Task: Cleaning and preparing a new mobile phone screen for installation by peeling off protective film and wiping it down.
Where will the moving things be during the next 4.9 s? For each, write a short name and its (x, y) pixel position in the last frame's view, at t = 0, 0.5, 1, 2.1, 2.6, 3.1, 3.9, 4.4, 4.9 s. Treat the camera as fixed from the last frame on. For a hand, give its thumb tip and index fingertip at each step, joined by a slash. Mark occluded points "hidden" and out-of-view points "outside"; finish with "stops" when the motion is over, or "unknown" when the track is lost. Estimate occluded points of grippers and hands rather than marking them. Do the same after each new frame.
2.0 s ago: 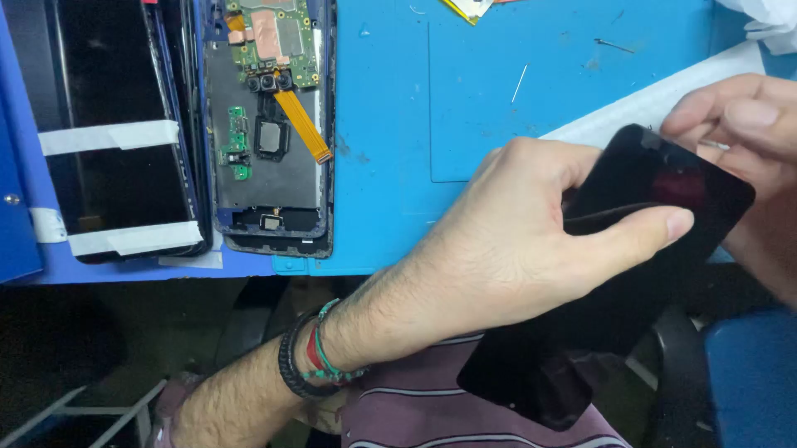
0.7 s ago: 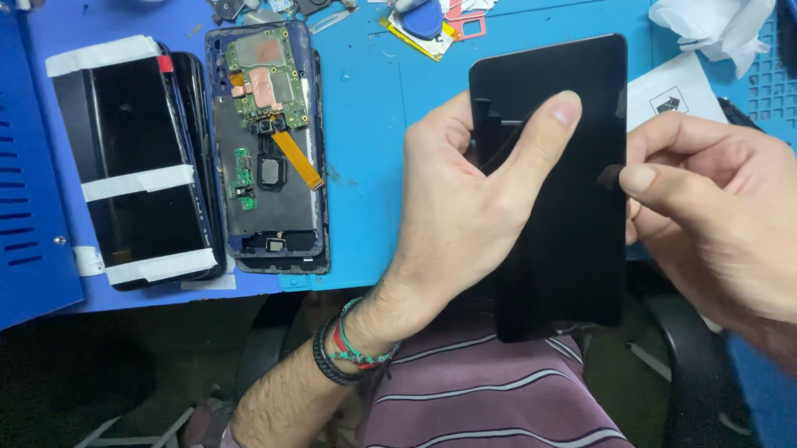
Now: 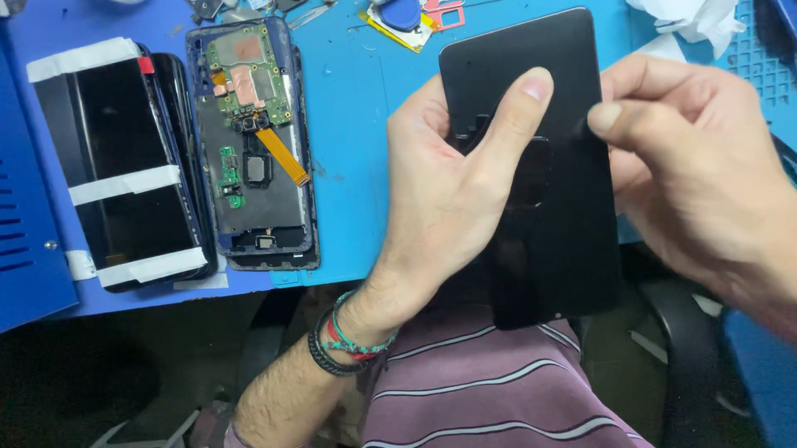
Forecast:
black phone screen with grey back and flex cable: (538, 171) (533, 154) (528, 154) (492, 131) (521, 148) (543, 141) (555, 154) (532, 145) (520, 147)
left hand: (538, 81)/(538, 89) (519, 66)/(521, 46) (519, 72)/(520, 53) (460, 42)/(468, 45) (512, 69)/(516, 58) (489, 110)/(435, 48) (528, 82)/(504, 7) (487, 66)/(477, 1) (468, 61)/outside
right hand: (590, 116)/(592, 116) (579, 105)/(580, 105) (569, 102)/(564, 104) (554, 167)/(538, 164) (558, 109)/(566, 108) (578, 105)/(588, 111) (579, 67)/(562, 73) (556, 90)/(545, 100) (560, 133)/(561, 133)

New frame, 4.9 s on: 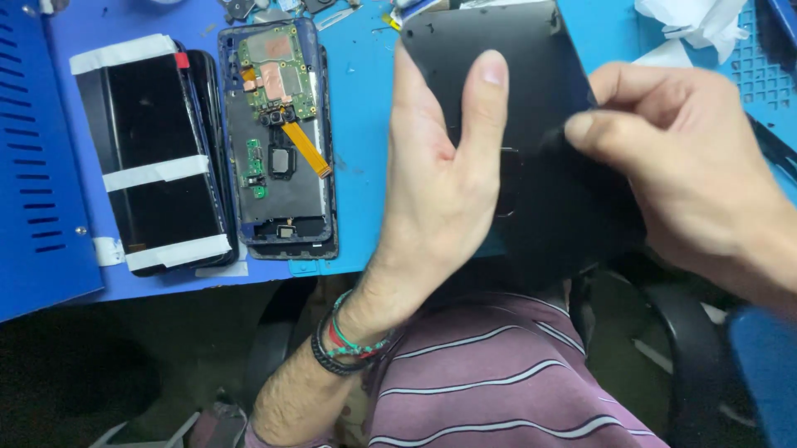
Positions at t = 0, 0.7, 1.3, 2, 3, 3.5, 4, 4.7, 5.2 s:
black phone screen with grey back and flex cable: (529, 143) (513, 121) (540, 132) (500, 108) (469, 95) (477, 107) (502, 117) (472, 93) (466, 87)
left hand: (486, 58)/(460, 0) (456, 36)/outside (505, 14)/outside outside outside outside (450, 17)/outside (410, 7)/outside (388, 9)/outside
right hand: (566, 133)/(567, 133) (622, 66)/(602, 75) (567, 73)/(566, 82) (570, 128)/(565, 143) (572, 150)/(573, 155) (570, 158)/(569, 162) (564, 124)/(557, 137) (594, 157)/(592, 157) (608, 100)/(591, 123)

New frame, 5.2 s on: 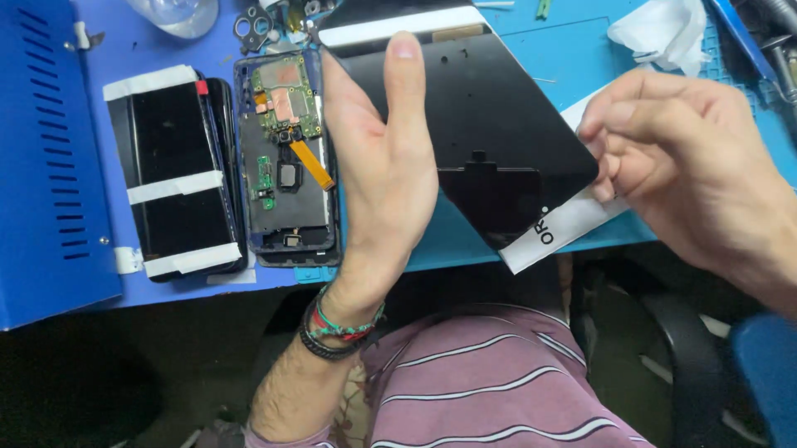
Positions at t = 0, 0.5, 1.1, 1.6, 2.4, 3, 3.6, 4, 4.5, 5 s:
black phone screen with grey back and flex cable: (463, 106) (484, 117) (475, 105) (571, 160) (565, 248) (557, 242) (555, 241) (565, 245) (560, 241) (551, 238)
left hand: (392, 39)/outside (422, 48)/outside (400, 82)/(379, 36) (380, 169)/(399, 209) (571, 164)/(537, 183) (547, 157)/(524, 178) (545, 154)/(522, 176) (555, 158)/(526, 180) (543, 152)/(522, 172) (531, 148)/(509, 174)
right hand: (596, 116)/(581, 137) (581, 159)/(581, 164) (610, 111)/(606, 111) (694, 36)/(679, 61) (559, 144)/(558, 145) (573, 140)/(575, 142) (581, 137)/(579, 138) (560, 135)/(561, 138) (578, 136)/(574, 134) (607, 137)/(601, 142)

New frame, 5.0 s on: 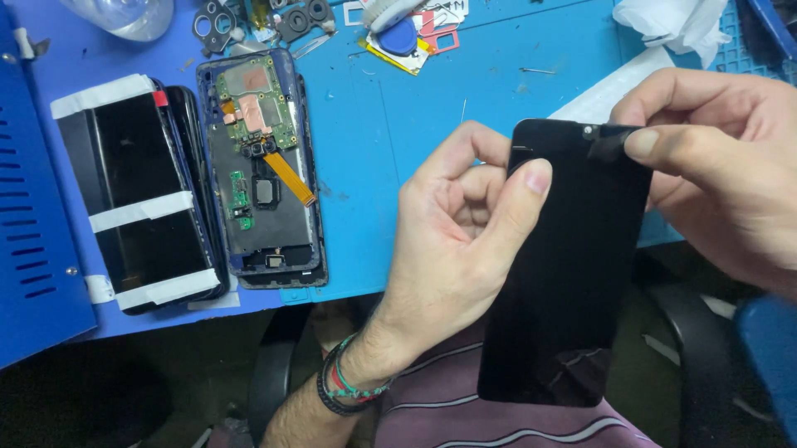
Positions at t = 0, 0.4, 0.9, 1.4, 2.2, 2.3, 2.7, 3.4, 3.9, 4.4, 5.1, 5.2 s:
black phone screen with grey back and flex cable: (564, 261) (564, 261) (560, 259) (553, 257) (560, 258) (566, 258) (579, 274) (530, 256) (549, 254) (555, 271) (617, 151) (594, 165)
left hand: (542, 169)/(516, 196) (541, 171)/(505, 198) (535, 166)/(499, 194) (526, 163)/(493, 190) (541, 169)/(511, 196) (553, 174)/(531, 192) (582, 199)/(529, 213) (492, 154)/(467, 177) (526, 162)/(488, 184) (526, 174)/(483, 195) (626, 297)/(537, 37) (528, 238)/(600, 83)
right hand: (623, 139)/(616, 144) (632, 129)/(622, 142) (631, 125)/(621, 135) (626, 126)/(619, 137) (594, 143)/(592, 139) (576, 142)/(568, 144) (537, 155)/(542, 170) (649, 165)/(650, 171) (620, 192)/(613, 184) (652, 67)/(653, 89) (652, 189)/(669, 197) (588, 282)/(591, 259)

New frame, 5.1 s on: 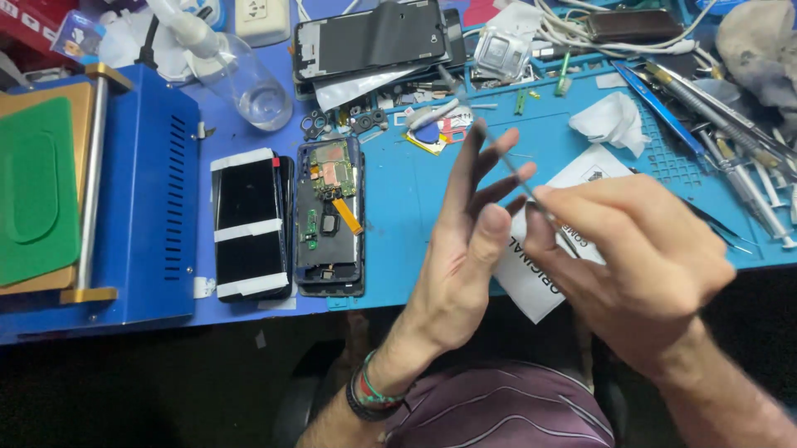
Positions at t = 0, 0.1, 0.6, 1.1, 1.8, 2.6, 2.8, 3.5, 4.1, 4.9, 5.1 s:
black phone screen with grey back and flex cable: (517, 177) (499, 179) (461, 191) (501, 187) (525, 161) (526, 150) (533, 160) (537, 173) (534, 174) (535, 171) (546, 168)
left hand: (493, 219)/(480, 127) (460, 203)/(515, 149) (401, 178)/(519, 190) (446, 185)/(451, 177) (481, 169)/(485, 145) (477, 168)/(481, 167) (477, 172)/(480, 170) (477, 179)/(478, 179) stops
right hand: (538, 197)/(544, 199) (498, 236)/(500, 225) (704, 271)/(652, 270) (544, 202)/(548, 206) (571, 161)/(581, 169) (577, 183)/(583, 184) (582, 191)/(590, 196) (585, 214)/(591, 215) (576, 214)/(585, 211) (578, 213)/(584, 207) (585, 209)/(595, 209)

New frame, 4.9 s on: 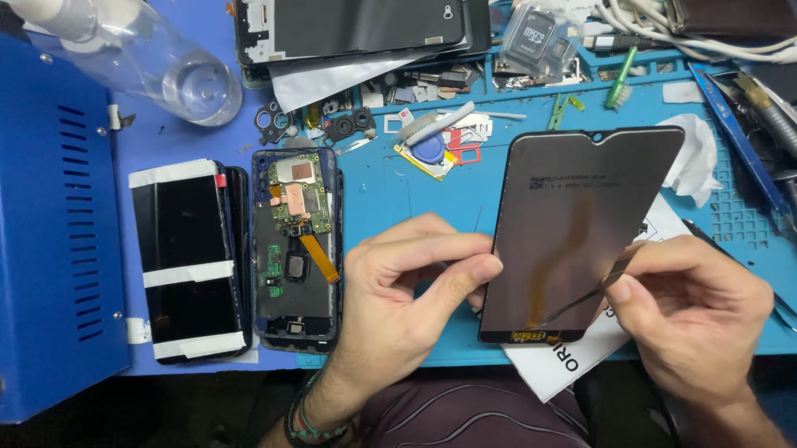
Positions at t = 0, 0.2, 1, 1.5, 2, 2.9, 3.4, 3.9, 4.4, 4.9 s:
black phone screen with grey back and flex cable: (569, 234) (586, 236) (577, 223) (556, 251) (553, 264) (568, 315) (610, 319) (531, 343) (442, 302) (471, 321)
left hand: (496, 260)/(497, 258) (497, 270)/(497, 265) (497, 272)/(502, 264) (511, 292)/(502, 230) (512, 301)/(508, 235) (473, 281)/(534, 233) (505, 323)/(553, 260) (397, 314)/(633, 292) (337, 276)/(539, 249) (386, 300)/(524, 246)
right hand: (611, 278)/(619, 270) (622, 276)/(633, 274) (616, 265)/(632, 262) (615, 247)/(616, 243) (614, 279)/(600, 256) (580, 419)/(520, 327) outside/(525, 354) (470, 420)/(516, 435) outside (662, 194)/(708, 141)

